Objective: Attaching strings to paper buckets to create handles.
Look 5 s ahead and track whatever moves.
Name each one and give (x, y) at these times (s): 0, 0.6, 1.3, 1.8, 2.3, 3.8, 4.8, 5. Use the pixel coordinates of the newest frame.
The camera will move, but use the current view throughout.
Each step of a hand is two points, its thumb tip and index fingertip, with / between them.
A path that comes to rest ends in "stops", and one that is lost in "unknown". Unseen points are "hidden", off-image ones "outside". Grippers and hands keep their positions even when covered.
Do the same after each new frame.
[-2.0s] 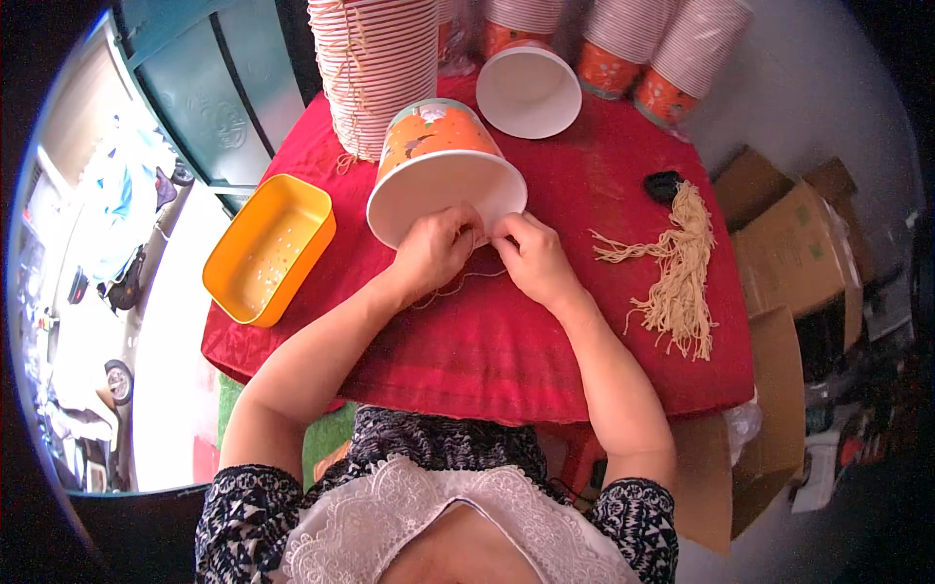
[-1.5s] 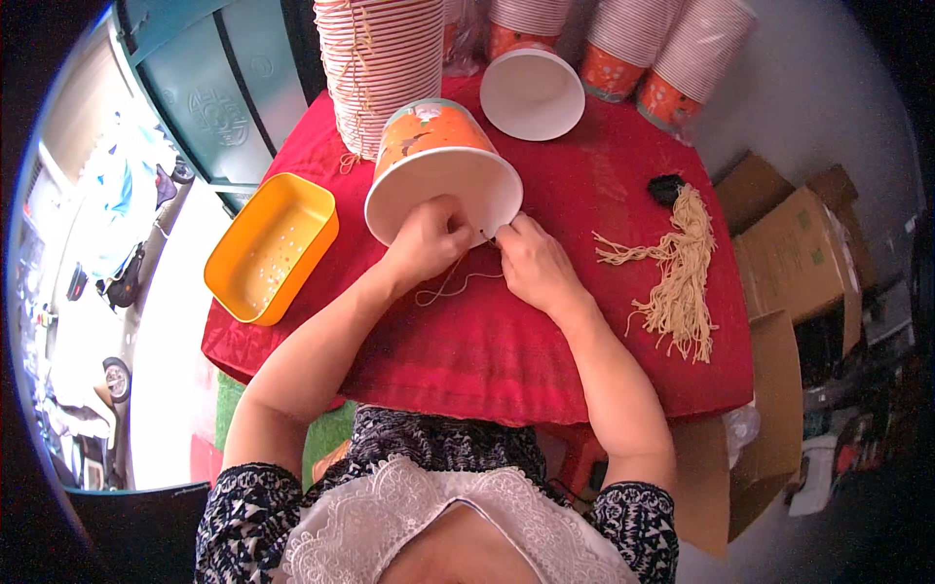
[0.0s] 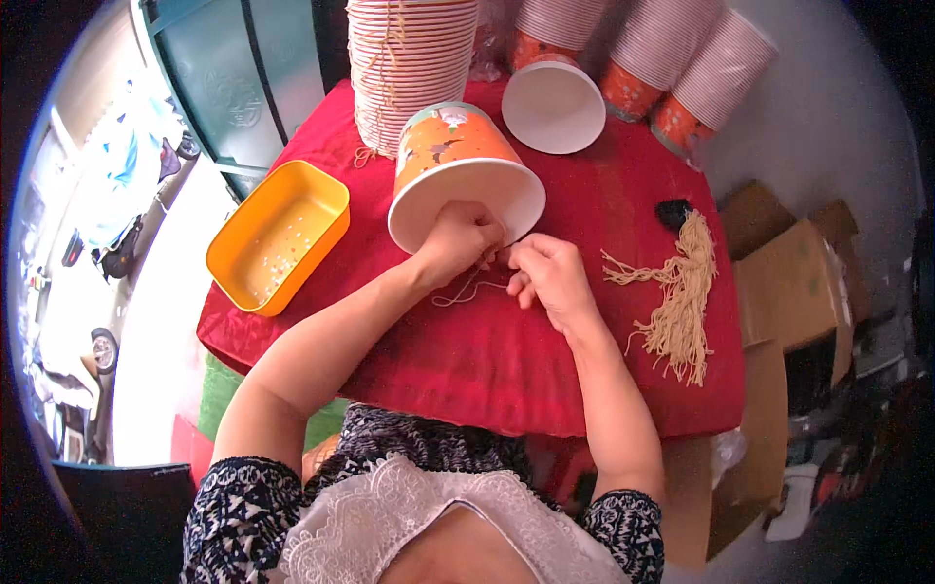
beige string: (475, 286) (473, 304) (582, 258) (583, 262) (584, 264) (584, 268) stops
right hand: (517, 251)/(509, 261) (507, 271)/(504, 296) (512, 262)/(519, 248) (514, 252)/(514, 245) (513, 245)/(515, 243) (503, 241)/(506, 239) (507, 240)/(504, 238) (510, 238)/(506, 239)

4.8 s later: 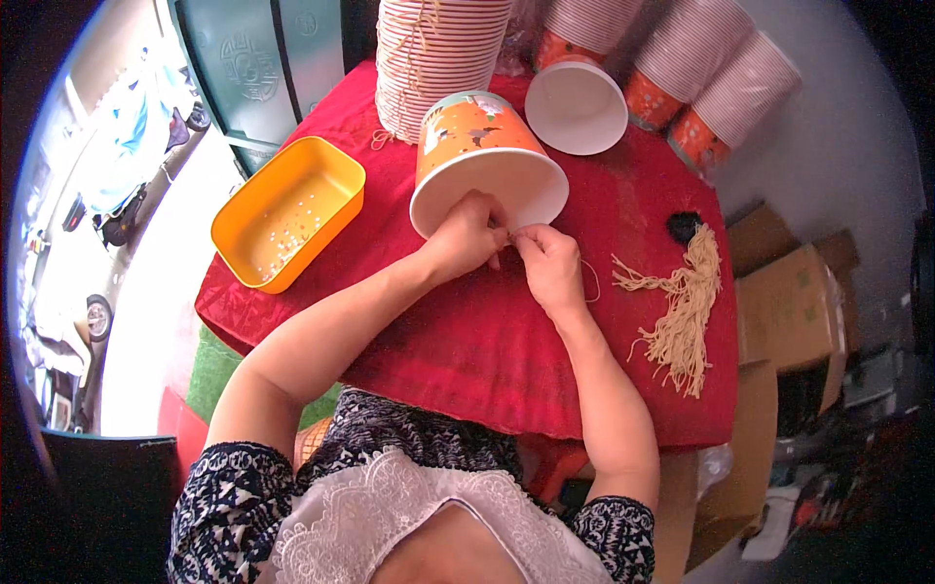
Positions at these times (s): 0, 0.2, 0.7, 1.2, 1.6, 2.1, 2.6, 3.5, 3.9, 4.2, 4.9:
right hand: (521, 236)/(517, 234) (523, 235)/(519, 236) (525, 236)/(516, 236) (521, 234)/(515, 233) (521, 236)/(515, 233) (529, 233)/(523, 229) (532, 237)/(526, 233) (541, 249)/(528, 247) (544, 248)/(533, 244) (549, 244)/(540, 239) (535, 241)/(535, 240)

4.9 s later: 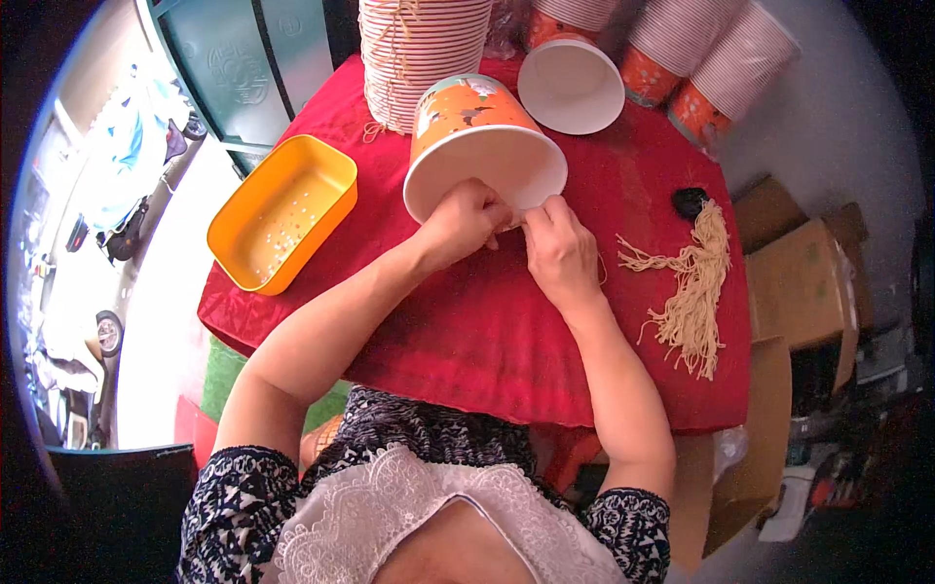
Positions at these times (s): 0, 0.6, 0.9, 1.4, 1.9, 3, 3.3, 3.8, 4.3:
beige string: (602, 266) (602, 263) (602, 264) (602, 267) (602, 267) (602, 267) (531, 234) (599, 259) (600, 261)
left hand: (509, 210)/(500, 227) (494, 212)/(489, 213) (498, 215)/(493, 214) (494, 218)/(495, 217) (503, 220)/(500, 220) (514, 228)/(512, 221) (511, 218)/(507, 221) stops
right hand: (536, 225)/(536, 224) (531, 233)/(529, 231) (529, 225)/(529, 223) (527, 231)/(526, 219) (530, 232)/(530, 224) (528, 219)/(529, 220) (541, 223)/(545, 229) (519, 225)/(527, 212) (516, 224)/(521, 219)

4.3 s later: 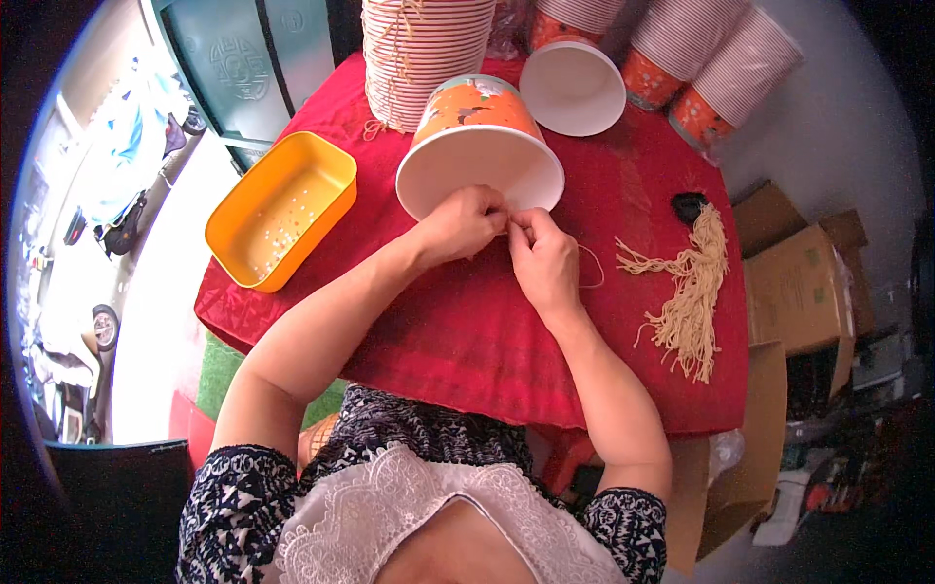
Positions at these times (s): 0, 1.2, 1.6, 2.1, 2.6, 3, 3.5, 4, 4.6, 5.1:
orange paper bucket: (479, 147) (478, 149) (479, 149) (477, 147) (478, 146) (475, 149) (477, 147) (480, 150) (466, 183) (441, 265)
beige string: (598, 263) (597, 262) (597, 262) (597, 263) (597, 263) (516, 234) (516, 236) (597, 265) (535, 258) (597, 263)
left hand: (502, 219)/(499, 223) (494, 228)/(498, 219) (495, 225)/(498, 223) (499, 224)/(497, 218) (498, 228)/(500, 225) (494, 227)/(494, 229) (484, 213)/(485, 217) (494, 219)/(492, 221) (504, 388)/(517, 339) (426, 351)/(475, 205)
right hand: (513, 224)/(518, 220) (515, 221)/(517, 220) (509, 231)/(513, 226) (515, 223)/(515, 223) (517, 223)/(516, 224) (526, 238)/(523, 232) (531, 237)/(529, 237) (525, 212)/(534, 218) (546, 201)/(536, 211) (518, 214)/(502, 223)

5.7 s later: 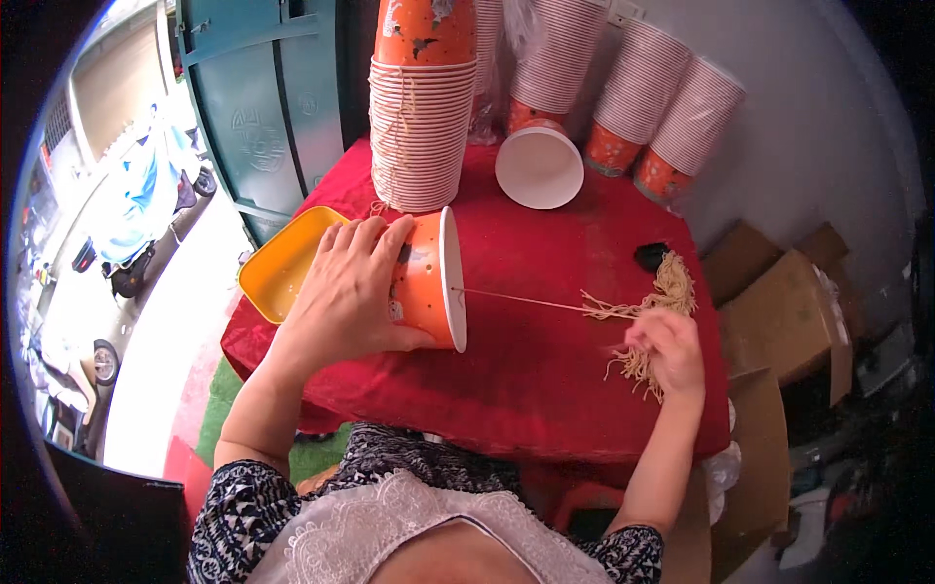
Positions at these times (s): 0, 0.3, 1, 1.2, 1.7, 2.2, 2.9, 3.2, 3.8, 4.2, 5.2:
orange paper bucket: (413, 279) (423, 289) (435, 291) (419, 294) (411, 327) (392, 324) (419, 273) (423, 274) (425, 271) (430, 275) (432, 276)
beige string: (548, 304) (573, 324) (525, 329) (503, 332) (499, 319) (507, 321) (498, 264) (505, 275) stops
left hand: (424, 331)/(410, 215) (438, 340)/(424, 227) (453, 329)/(447, 251) (463, 310)/(478, 257) (483, 322)/(486, 311) (423, 309)/(426, 293) (440, 320)/(434, 314) (446, 328)/(439, 324) (443, 328)/(439, 323) (446, 343)/(450, 322) (464, 317)/(450, 315)
right hand: (644, 322)/(635, 336) (713, 340)/(696, 357) (613, 319)/(547, 306) (600, 329)/(529, 322) (509, 334)/(515, 317) (594, 307)/(585, 310) (494, 347)/(506, 345) (485, 351)/(496, 351) (482, 345)/(493, 343) (472, 340)/(483, 334) (512, 331)/(514, 316)

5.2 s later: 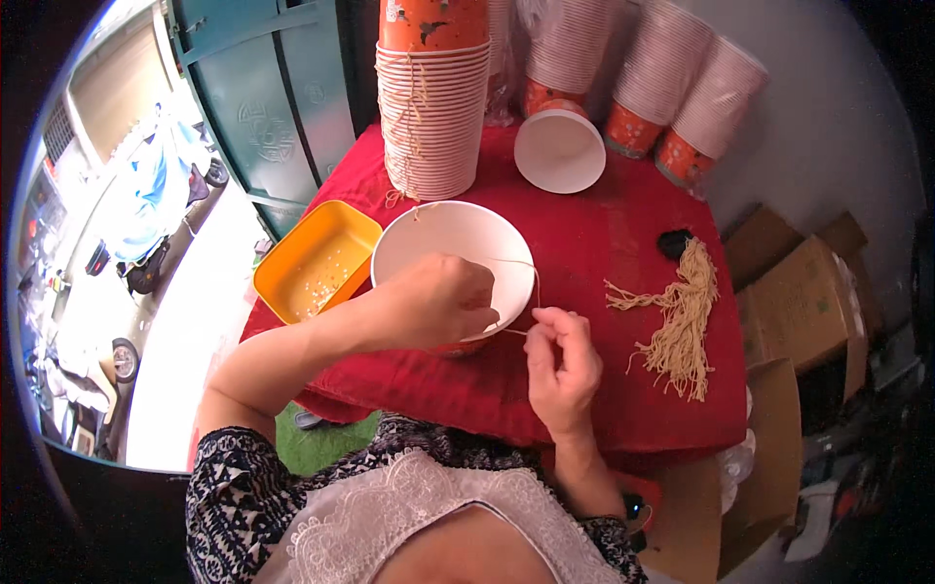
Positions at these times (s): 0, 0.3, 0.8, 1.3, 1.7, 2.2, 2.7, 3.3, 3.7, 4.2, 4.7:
orange paper bucket: (453, 274) (454, 276) (455, 278) (472, 217) (477, 223) (464, 235) (469, 237) stops
beige string: (532, 269) (525, 283) (512, 292) (518, 272) (502, 275) (510, 276) (493, 295) (463, 294) (457, 332) (451, 345) (453, 330)
left hand: (487, 316)/(472, 313) (498, 316)/(481, 318) (511, 318)/(490, 330) (507, 295)/(481, 295) (497, 282)/(480, 285) (494, 291)/(493, 286) (499, 299)/(499, 288) (502, 301)/(503, 290) (506, 296)/(499, 289) stops
right hand: (536, 329)/(538, 314) (547, 315)/(542, 301) (536, 315)/(528, 302) (516, 300)/(527, 311) (512, 290)/(518, 293) (535, 300)/(536, 297) (510, 314)/(506, 303) (477, 356)/(468, 341) (475, 379)/(466, 369) (522, 293)/(523, 281) (519, 291)/(522, 290)

